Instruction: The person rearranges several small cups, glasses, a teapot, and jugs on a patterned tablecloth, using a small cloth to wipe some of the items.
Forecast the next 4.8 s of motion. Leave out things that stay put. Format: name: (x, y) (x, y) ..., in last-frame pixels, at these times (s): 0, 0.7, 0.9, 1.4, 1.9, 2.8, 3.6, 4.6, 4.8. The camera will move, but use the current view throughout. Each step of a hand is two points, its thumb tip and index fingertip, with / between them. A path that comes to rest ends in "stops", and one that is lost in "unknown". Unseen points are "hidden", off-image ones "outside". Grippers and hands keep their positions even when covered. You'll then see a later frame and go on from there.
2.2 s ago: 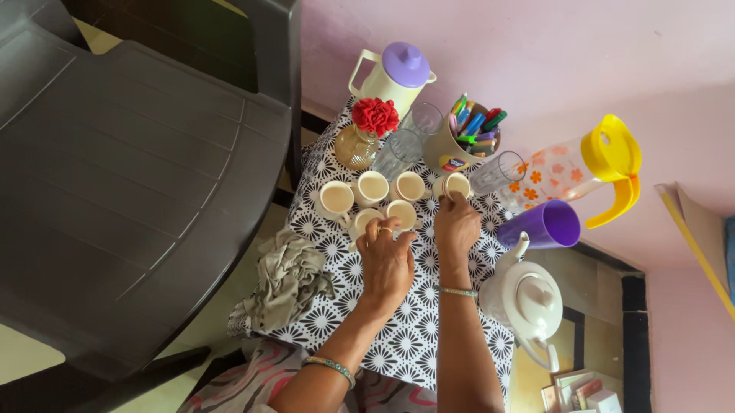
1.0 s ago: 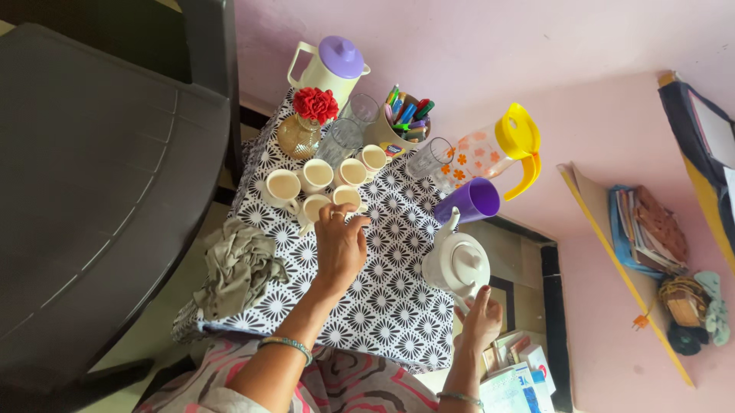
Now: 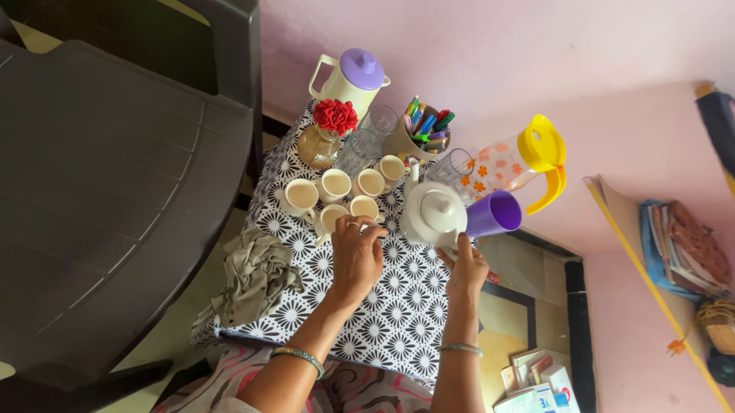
white ceramic teapot: (434, 213) (441, 199) stops
crumpled grey-green cloth: (255, 276) (255, 276) (255, 276) (255, 276) (255, 276) (255, 276) (255, 276) (262, 273) (326, 258)
left hand: (376, 242)/(383, 232) (378, 247)/(387, 235) (383, 266)/(391, 249) (359, 303)/(369, 289) (363, 304)/(367, 278) (376, 309)/(374, 267) (379, 301)/(375, 262) (302, 274)/(288, 233) (331, 266)/(318, 243)
right hand: (465, 234)/(453, 240) (476, 248)/(467, 247) (414, 264)/(425, 254) (379, 316)/(381, 294) (416, 297)/(444, 292) (385, 287)/(408, 258) (374, 278)/(392, 251) (411, 271)/(429, 256) (357, 295)/(373, 257)

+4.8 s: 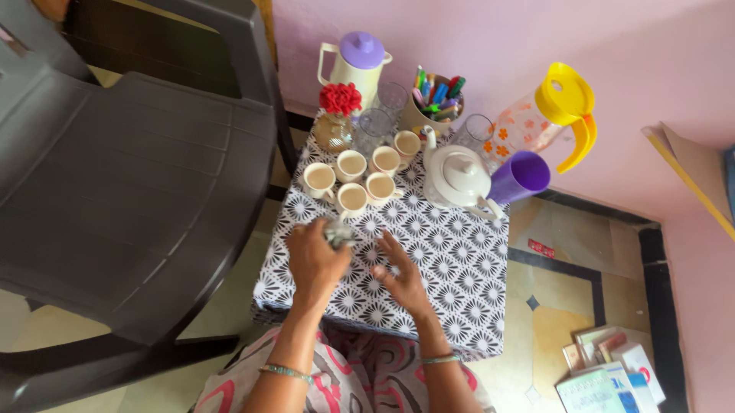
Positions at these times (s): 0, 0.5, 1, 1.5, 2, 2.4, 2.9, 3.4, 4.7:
crumpled grey-green cloth: (333, 235) (402, 237) (482, 247) (501, 248) (459, 242) (421, 263) (447, 289) (374, 240) (406, 233)
left hand: (343, 244)/(329, 224) (396, 282)/(384, 238) (395, 314)/(385, 239) (395, 319)/(385, 239) (394, 319)/(384, 240) (397, 318)/(387, 240) (392, 254)/(375, 237) (256, 231)/(263, 220) (392, 275)/(380, 235)
right hand: (372, 272)/(387, 235) (398, 275)/(392, 232) (474, 249)/(482, 229) (486, 257)/(499, 236) (463, 248)/(453, 230) (431, 288)/(412, 274) (453, 304)/(454, 275) (386, 253)/(382, 232) (399, 248)/(408, 224)

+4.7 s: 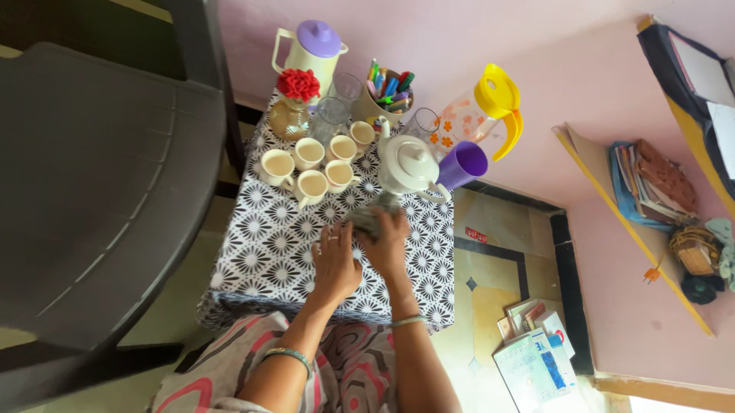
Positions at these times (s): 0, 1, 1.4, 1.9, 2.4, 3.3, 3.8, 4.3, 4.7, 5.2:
crumpled grey-green cloth: (374, 217) (448, 237) (398, 243) (441, 293) (318, 300) (383, 252) (399, 255) (381, 245) (209, 272) (275, 272)
left hand: (359, 258)/(348, 220) (365, 297)/(348, 227) (355, 279)/(355, 243) (295, 264)/(287, 245) (283, 233)/(274, 224) (326, 238)/(320, 233) (321, 230)/(325, 232) (290, 221)/(276, 215) (267, 214)/(257, 202) (330, 229)/(308, 202)
right hand: (366, 232)/(375, 209) (440, 251)/(443, 233) (396, 266)/(389, 242) (437, 298)/(439, 279) (321, 298)/(320, 274) (375, 262)/(386, 241) (397, 254)/(412, 239) (382, 239)/(398, 230) (236, 268)/(235, 247) (312, 269)/(307, 245)

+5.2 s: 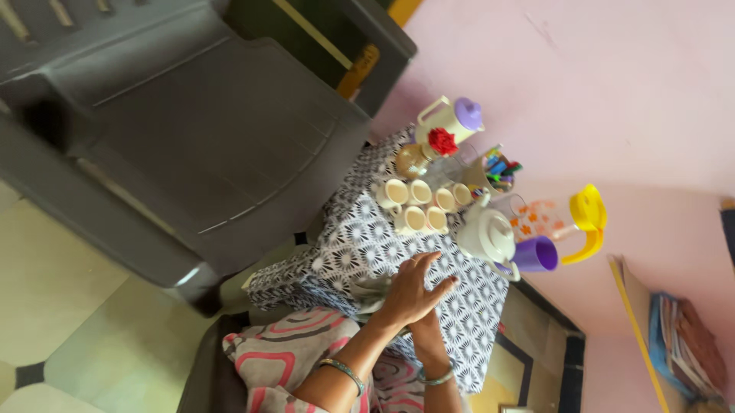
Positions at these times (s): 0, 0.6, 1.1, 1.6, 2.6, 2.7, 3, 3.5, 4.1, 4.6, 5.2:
crumpled grey-green cloth: (370, 294) (414, 296) (411, 294) (408, 305) (389, 295) (387, 294) (385, 295) (395, 337) (396, 315) stops
purple plastic tumbler: (533, 255) (533, 255) (540, 260) (539, 312) (476, 249) stops
clear floral pitcher with yellow lid: (558, 218) (558, 218) (558, 218) (558, 218) (562, 223) (563, 224) (564, 233) (589, 325) (413, 219) (404, 217) (413, 216)
left hand: (453, 283)/(438, 254) (443, 324)/(480, 289) (437, 317)/(449, 306) (445, 307)/(445, 299) (430, 298)/(439, 287) (428, 299)/(436, 286) (427, 301)/(434, 286) (431, 323)/(430, 314) (438, 314)/(436, 305) (440, 315)/(435, 306) (445, 313)/(436, 304)
right hand: (403, 306)/(404, 284) (449, 316)/(449, 298) (535, 277)/(550, 268) (539, 326)/(542, 326) (606, 249)/(602, 256) (601, 246)/(606, 255) (582, 253)/(587, 255) (619, 367)/(628, 367) (448, 243)/(454, 243) (438, 238)/(442, 238) (450, 243)/(460, 237)

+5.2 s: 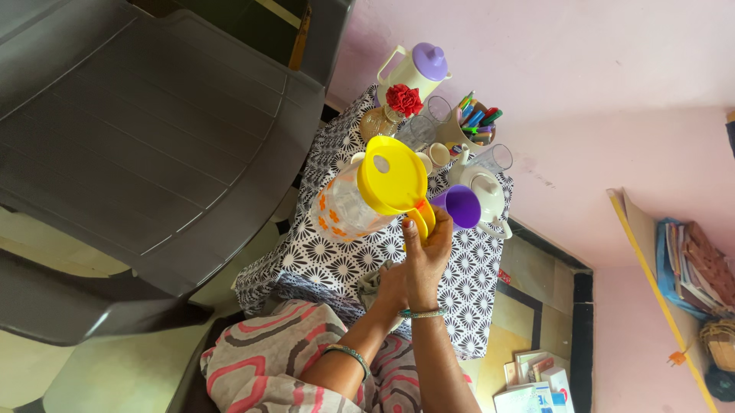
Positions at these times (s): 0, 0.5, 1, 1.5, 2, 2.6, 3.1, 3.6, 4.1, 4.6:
crumpled grey-green cloth: (377, 288) (380, 284) (397, 286) (332, 254) (344, 252) stops
clear floral pitcher with yellow lid: (369, 193) (427, 206) (569, 264) (558, 277) (543, 272) (520, 277) (528, 272) (560, 260) (558, 205) (545, 178)
left hand: (427, 283)/(418, 275) (425, 290)/(423, 272) (436, 278)/(435, 259) (391, 254)/(395, 231) (527, 313)/(518, 243) (478, 315)/(478, 251) (482, 306)/(485, 248) (487, 297)/(499, 261) (486, 245)/(504, 218) (474, 226)/(454, 175)
right hand: (408, 220)/(421, 209) (480, 244)/(484, 236) (610, 320)/(607, 324) (578, 308)/(582, 315) (551, 302)/(551, 303) (524, 310)/(529, 292) (478, 295)/(529, 286) (517, 267)/(574, 283) (518, 210)/(577, 222) (507, 189)/(560, 197)

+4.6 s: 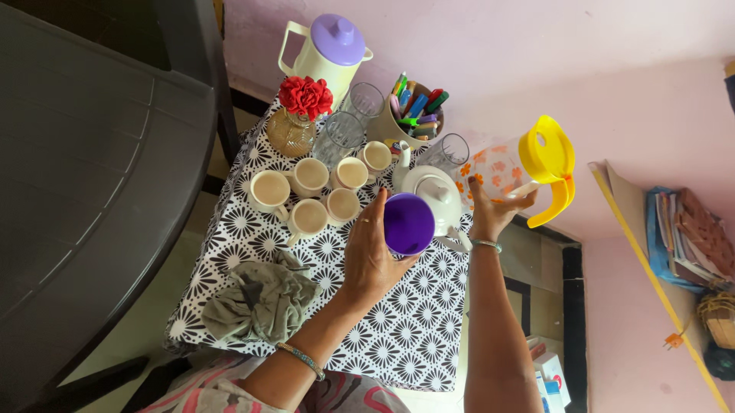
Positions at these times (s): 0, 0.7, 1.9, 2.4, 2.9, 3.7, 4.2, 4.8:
purple plastic tumbler: (404, 226) (411, 226) (401, 251) (407, 259) (406, 256) (406, 253) (408, 244) (526, 265)
left hand: (421, 249)/(380, 191) (432, 259)/(386, 198) (406, 247)/(391, 200) (419, 267)/(407, 207) (420, 270)/(405, 205) (419, 267)/(404, 204) (418, 265)/(410, 219) (410, 243)/(418, 218)
right hand: (472, 179)/(539, 182) (484, 248)/(507, 236) (396, 291)/(434, 240) (441, 268)/(434, 244) (441, 275)/(428, 243) (440, 273)/(426, 244) (393, 285)/(439, 235) (488, 275)/(538, 269)

